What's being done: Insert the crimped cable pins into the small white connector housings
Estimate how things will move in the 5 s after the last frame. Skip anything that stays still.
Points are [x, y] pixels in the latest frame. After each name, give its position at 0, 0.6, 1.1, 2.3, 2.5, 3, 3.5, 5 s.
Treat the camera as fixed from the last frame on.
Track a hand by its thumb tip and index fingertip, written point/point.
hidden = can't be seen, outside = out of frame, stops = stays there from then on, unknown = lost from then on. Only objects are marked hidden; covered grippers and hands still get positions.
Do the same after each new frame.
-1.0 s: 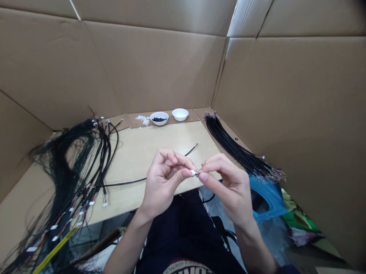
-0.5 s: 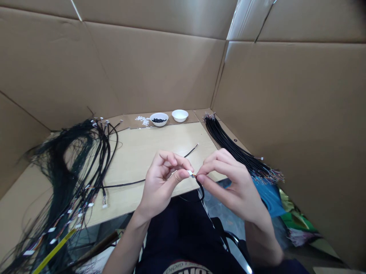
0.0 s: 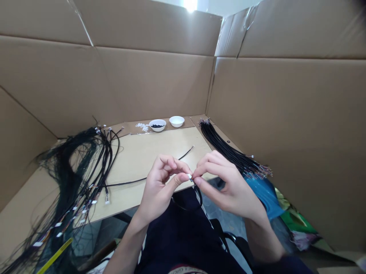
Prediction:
small white connector housing: [189, 177] [203, 182] [226, 168] [211, 155] [208, 153] [204, 153] stops
black cable with crimped pins: [201, 199] [216, 192] [234, 235] [214, 188] [212, 185] [213, 177] [210, 184] [212, 180]
left hand: [188, 172]/[174, 173] [205, 182]/[184, 177] [225, 171]/[211, 164] [212, 157]/[204, 139] [210, 156]/[202, 139] [204, 152]/[198, 147] [207, 155]/[198, 150] [199, 161]/[207, 162]
right hand: [196, 179]/[195, 186] [215, 188]/[222, 194] [233, 168]/[236, 175] [215, 163]/[217, 165] [211, 163]/[211, 162] [210, 155]/[209, 158] [210, 159]/[210, 162] [210, 158]/[209, 162]

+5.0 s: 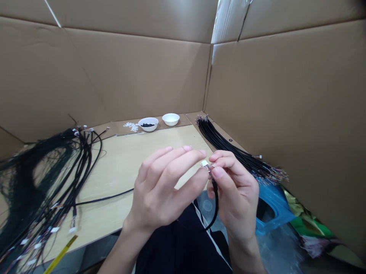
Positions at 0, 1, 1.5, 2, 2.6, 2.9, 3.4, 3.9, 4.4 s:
small white connector housing: [205, 164] [195, 171] [200, 178] [199, 172] [198, 168] [199, 172] [196, 165] [193, 163] [192, 161]
black cable with crimped pins: [216, 207] [206, 224] [208, 210] [210, 215] [205, 206] [206, 206] [207, 203] [206, 206] [197, 222]
left hand: [195, 172]/[208, 174] [194, 174]/[195, 188] [199, 180]/[211, 171] [205, 174]/[205, 170] [201, 170]/[206, 165] [194, 172]/[201, 173] [196, 172]/[200, 174] [192, 176]/[195, 179] [192, 172]/[167, 172]
right hand: [212, 169]/[211, 174] [200, 180]/[199, 178] [207, 174]/[206, 181] [207, 175]/[207, 188] [202, 170]/[205, 183] [202, 171]/[206, 184] [206, 164]/[205, 173] [206, 164]/[203, 167] [198, 178]/[195, 174]

